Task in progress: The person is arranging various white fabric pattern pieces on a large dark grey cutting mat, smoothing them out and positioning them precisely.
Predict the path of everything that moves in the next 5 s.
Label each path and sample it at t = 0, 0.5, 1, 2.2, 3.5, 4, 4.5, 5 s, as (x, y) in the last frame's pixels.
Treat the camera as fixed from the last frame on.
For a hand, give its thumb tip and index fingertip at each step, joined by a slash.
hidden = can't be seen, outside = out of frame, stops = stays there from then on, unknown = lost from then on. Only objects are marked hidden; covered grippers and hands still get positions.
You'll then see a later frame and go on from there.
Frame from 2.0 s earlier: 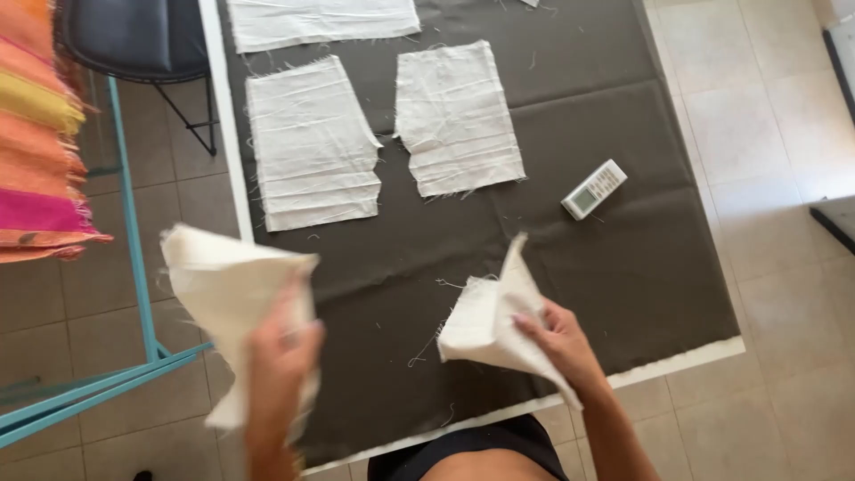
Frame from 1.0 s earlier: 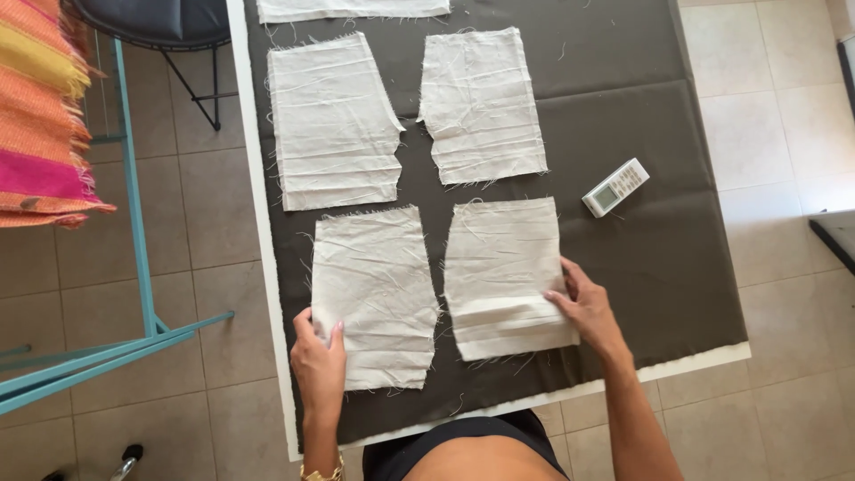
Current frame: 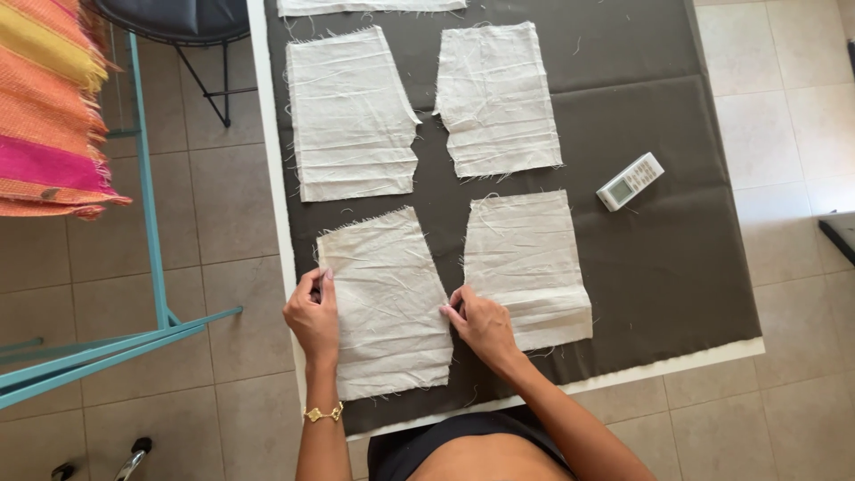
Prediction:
white shorts fabric piece with straight top: (526, 270) (526, 270) (526, 270) (526, 270) (526, 270) (526, 270) (524, 272) (510, 279)
left hand: (328, 273)/(325, 272) (329, 273)/(324, 274) (326, 274)/(321, 269) (339, 322)/(320, 291) (377, 308)/(373, 282) (386, 274)/(376, 242) (486, 324)/(467, 302) (474, 333)/(456, 332)
right hand: (444, 312)/(455, 307) (449, 307)/(455, 305) (448, 307)/(453, 306) (448, 298)/(449, 290) (417, 308)/(431, 274) (462, 377)/(456, 364) (564, 306)/(582, 295) (557, 305)/(566, 310)

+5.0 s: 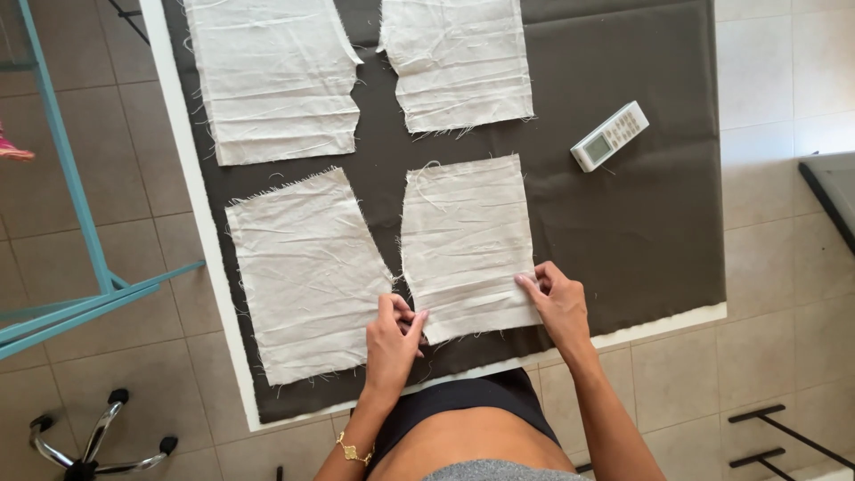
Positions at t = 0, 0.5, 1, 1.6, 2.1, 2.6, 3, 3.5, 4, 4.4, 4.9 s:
white shorts fabric piece with straight top: (470, 249) (472, 253) (476, 232) stops
larger notched white shorts fabric piece: (274, 73) (274, 73) (274, 73) (274, 73) (274, 57) (282, 35) (536, 51) (526, 71) outside (428, 18) (419, 19)
smaller notched white shorts fabric piece: (457, 56) (457, 56) (457, 56) (457, 56) (457, 56) (457, 56) (457, 56) (388, 48) (247, 34) (280, 55) (270, 48)
left hand: (426, 314)/(407, 313) (424, 311)/(404, 312) (250, 152)/(229, 122) (228, 81)/(177, 48) (220, 42)/(177, 15) (259, 30)/(246, 14) (384, 38)/(376, 17) (364, 36)/(338, 9) (324, 50)/outside (228, 82)/(190, 50) (241, 108)/(178, 67)
right hand: (518, 280)/(527, 285) (520, 280)/(539, 279) (378, 180)/(367, 142) (338, 132)/(338, 114) (342, 124)/(336, 88) (346, 73)/(338, 50) (569, 32)/(572, 30) (551, 46)/(561, 48) outside (445, 13)/(461, 14) (466, 77)/(491, 9)

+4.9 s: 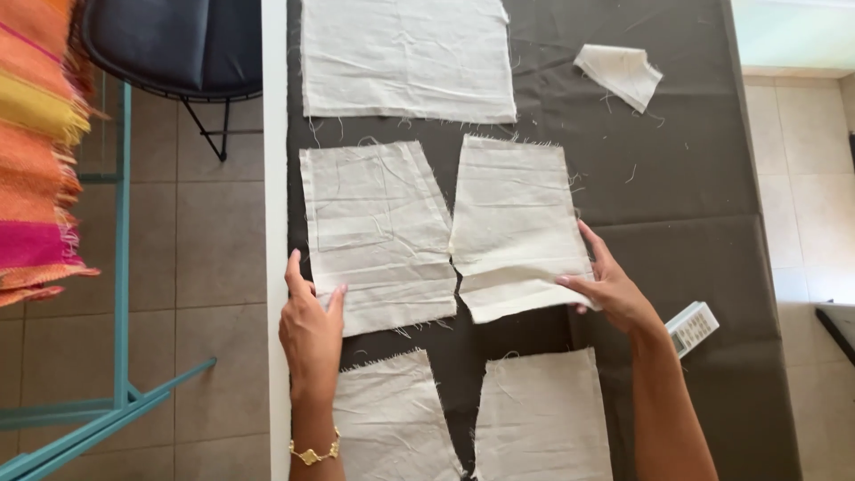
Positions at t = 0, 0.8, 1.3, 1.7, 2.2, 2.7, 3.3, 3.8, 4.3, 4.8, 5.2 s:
white shorts fabric piece with slanted top: (390, 425) (390, 425) (390, 425) (390, 425) (390, 425) (390, 425) (390, 425) (390, 425) (390, 425) (390, 425) outside
larger notched white shorts fabric piece: (517, 227) (507, 228) (507, 228) (507, 228) (507, 228) (529, 241) (539, 235) (532, 232) stops
smaller notched white shorts fabric piece: (377, 238) (375, 236) (359, 228) (364, 230) (372, 240) stops
left hand: (341, 293)/(293, 255) (325, 308)/(273, 287) (307, 312)/(256, 294) (310, 317)/(265, 293) (274, 327)/(284, 305) (471, 261)/(456, 233) (487, 244)/(493, 215) (547, 270)/(539, 224) (475, 304)/(482, 280) outside outside
right hand: (559, 284)/(581, 222) (402, 166)/(404, 152) (393, 152)/(402, 148) (392, 157)/(399, 133) (526, 142)/(547, 118) (561, 218)/(588, 193) (575, 207)/(600, 188) (521, 204)/(533, 178) (593, 378)/(614, 343) outside/(451, 431) (434, 430)/(448, 382)

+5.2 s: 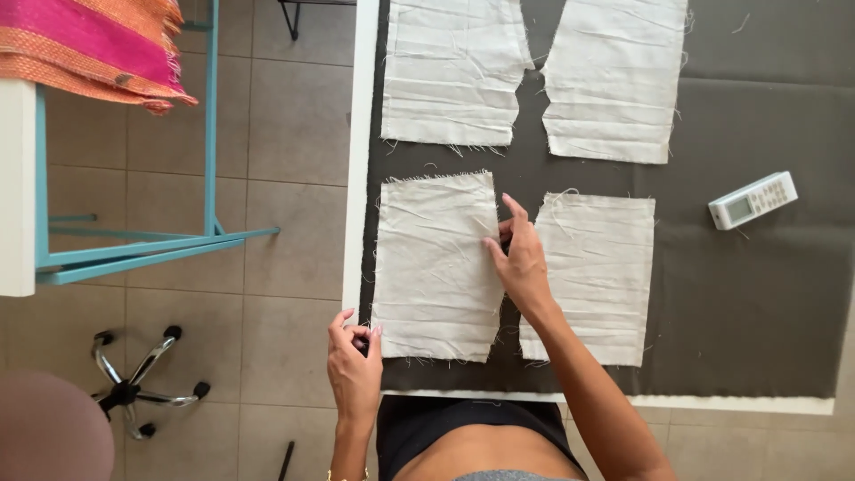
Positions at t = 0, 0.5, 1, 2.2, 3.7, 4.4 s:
white shorts fabric piece with slanted top: (436, 267) (435, 271) (454, 266) stops
white shorts fabric piece with straight top: (592, 278) (592, 278) (592, 278) (591, 280) (625, 283) (625, 283)
left hand: (377, 330)/(354, 314) (375, 330)/(352, 312) (409, 314)/(396, 290) (538, 275)/(528, 279) (483, 154)/(466, 111) (482, 161)/(471, 121)
right hand: (487, 241)/(506, 197) (476, 217)/(503, 171) (549, 193)/(570, 160) (654, 216)/(673, 197) (628, 254)/(655, 215) (777, 229)/(777, 194)

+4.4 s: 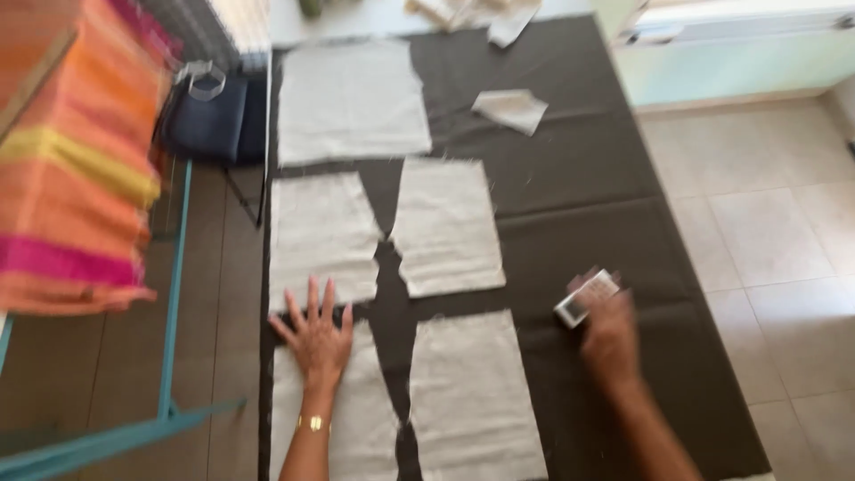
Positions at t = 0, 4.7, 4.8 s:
bunch of cream fabric pieces: (510, 19) outside outside
right hand: (593, 314)/(576, 288) outside (522, 13)/(511, 8)

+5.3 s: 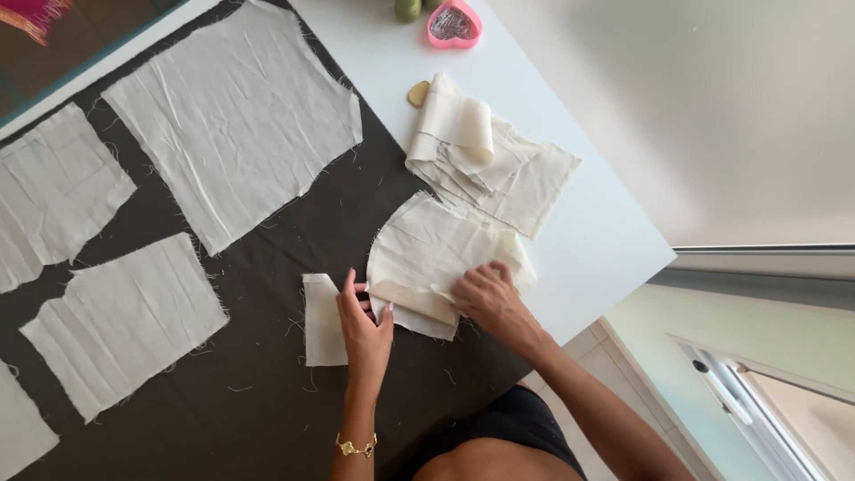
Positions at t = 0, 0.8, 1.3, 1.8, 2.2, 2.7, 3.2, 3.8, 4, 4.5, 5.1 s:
white curved sleeve fabric piece: (422, 261) (411, 278) (421, 346) (390, 323) stops
bunch of cream fabric pieces: (505, 261) (667, 283) (541, 303) (628, 257) (596, 227) (564, 265) stops
long folded cream fabric strip: (452, 123) (452, 123) (452, 123) (457, 115) (425, 116) stops
small square white pocket fabric: (470, 167) (470, 167) (470, 167) (470, 167) (470, 167) (454, 138) (462, 270) stops
white half-bodice fabric piece: (524, 180) (524, 180) (524, 180) (524, 180) (524, 180) (524, 180) (520, 171) (349, 211) (328, 265) (322, 302) (224, 422)
cream half-bodice fabric piece: hidden (487, 222) (487, 222) (487, 222) (487, 222) (487, 222) (487, 222) (487, 222) (475, 175) (514, 175) outside
left hand: (388, 305)/(353, 269) (365, 301)/(364, 302) (400, 280)/(407, 278) (467, 154)/(466, 149) (477, 160)/(470, 124) (459, 127)/(455, 118) (475, 274)/(472, 240) (304, 204)/(292, 180) (265, 256)/(255, 244) (253, 339)/(256, 319) outside
right hand: (448, 305)/(456, 283) (711, 279)/(712, 270) (615, 318)/(604, 321) (719, 245)/(687, 254) (607, 254)/(600, 250) (574, 185)/(588, 163) (544, 140)/(550, 155) (528, 165)/(547, 140) (517, 178)/(534, 154) (555, 164)/(573, 176) outside

